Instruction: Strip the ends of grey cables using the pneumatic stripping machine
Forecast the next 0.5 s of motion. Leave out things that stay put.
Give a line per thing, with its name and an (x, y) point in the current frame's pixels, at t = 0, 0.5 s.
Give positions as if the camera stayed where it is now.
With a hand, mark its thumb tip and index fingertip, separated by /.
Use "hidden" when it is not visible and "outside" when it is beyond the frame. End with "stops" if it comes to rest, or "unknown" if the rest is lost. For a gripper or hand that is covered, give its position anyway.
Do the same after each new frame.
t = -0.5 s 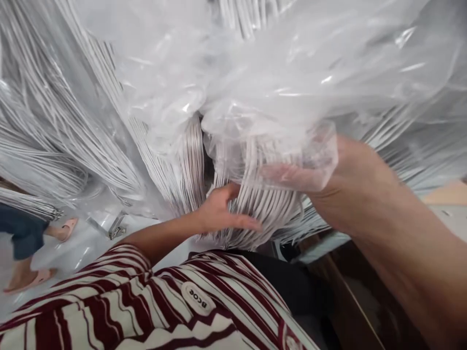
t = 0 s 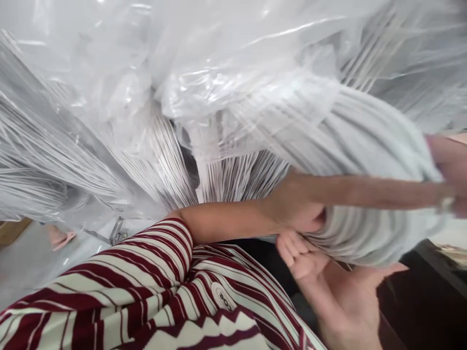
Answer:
bundle of grey cables: (358, 156) (233, 228)
right hand: (396, 250)/(298, 223) (353, 237)/(344, 243)

